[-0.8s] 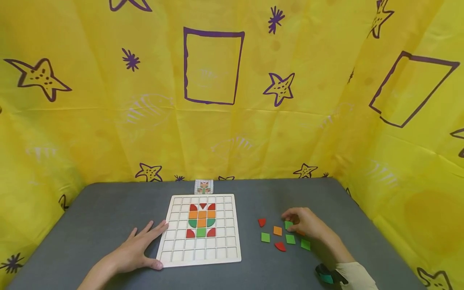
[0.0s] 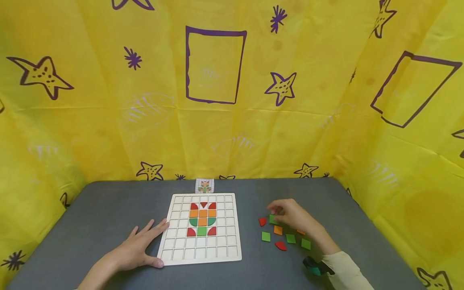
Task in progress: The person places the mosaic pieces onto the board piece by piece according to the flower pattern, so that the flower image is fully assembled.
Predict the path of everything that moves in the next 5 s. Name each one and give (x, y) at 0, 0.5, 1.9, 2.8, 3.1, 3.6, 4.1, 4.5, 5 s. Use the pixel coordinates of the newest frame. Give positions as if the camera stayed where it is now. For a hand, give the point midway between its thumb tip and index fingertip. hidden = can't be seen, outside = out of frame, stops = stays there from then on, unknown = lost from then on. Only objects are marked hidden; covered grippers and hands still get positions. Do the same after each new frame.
light green square tile: (273, 219) (260, 220) (221, 229) stops
right hand: (269, 218) (255, 218) (214, 228) (215, 230) (220, 227) (242, 222) (259, 230) (260, 238) (259, 240)

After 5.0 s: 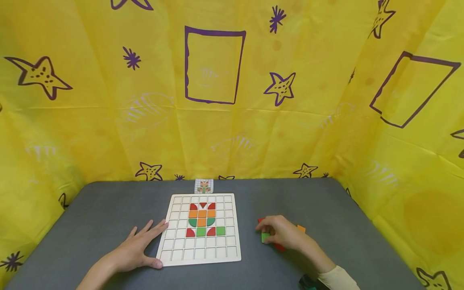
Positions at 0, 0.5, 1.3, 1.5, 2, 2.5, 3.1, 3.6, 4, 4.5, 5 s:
light green square tile: (265, 237) (259, 232) (246, 227) (242, 227) (232, 224) (221, 226) (204, 227) (190, 227) (182, 229) (180, 232) (180, 232)
right hand: (258, 240) (254, 232) (241, 226) (237, 225) (226, 223) (214, 225) (198, 228) (184, 227) (175, 227) (172, 230) (174, 232)

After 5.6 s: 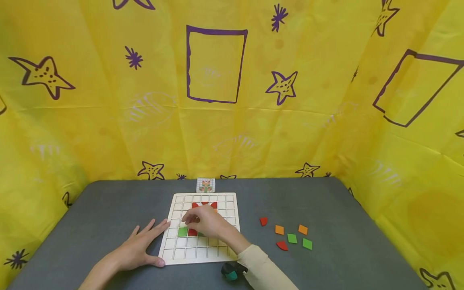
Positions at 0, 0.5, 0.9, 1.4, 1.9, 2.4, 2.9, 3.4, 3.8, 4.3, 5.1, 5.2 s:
light green square tile: (292, 238) (292, 238) (292, 238) (292, 238) (292, 238) (291, 238) (290, 238) (281, 226) (268, 223) (254, 223) (229, 231) (226, 232)
right hand: (180, 228) (208, 221) (236, 219) (262, 223) (284, 234) (287, 242) (287, 237) (278, 225) (264, 222) (250, 222) (225, 232) (222, 232)

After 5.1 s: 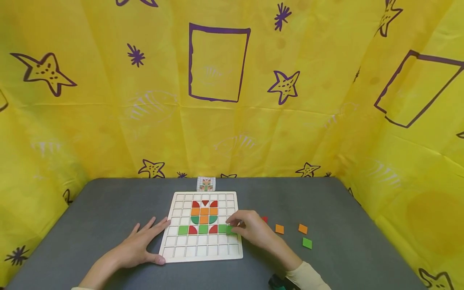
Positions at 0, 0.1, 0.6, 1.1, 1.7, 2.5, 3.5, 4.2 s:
light green square tile: (230, 230) (227, 230) (209, 232) (202, 239) stops
right hand: (226, 230) (223, 231) (204, 233) (196, 238) (196, 238) (198, 240) (260, 223) (298, 228)

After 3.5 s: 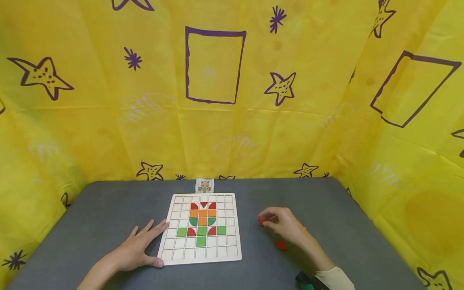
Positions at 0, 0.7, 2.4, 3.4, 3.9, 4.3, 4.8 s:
orange square tile: hidden (301, 229) (299, 230) (272, 226) (256, 230) (243, 230) (224, 237)
right hand: (258, 224) (296, 228) (295, 226) (267, 224) (251, 229) (238, 230) (217, 236)

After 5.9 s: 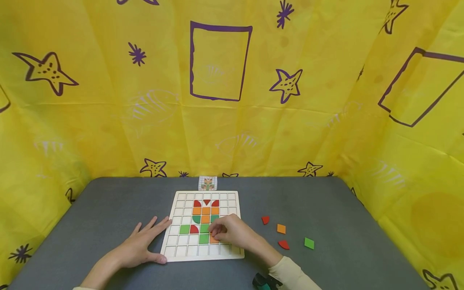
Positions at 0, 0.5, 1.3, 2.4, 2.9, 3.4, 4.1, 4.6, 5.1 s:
orange square tile: (281, 229) (281, 229) hidden (281, 229) (280, 228) (270, 225) (253, 225) (240, 227) (222, 229)
right hand: (208, 238) (208, 239) (239, 229) (277, 231) (275, 228) (266, 224) (248, 225) (234, 226) (217, 230)

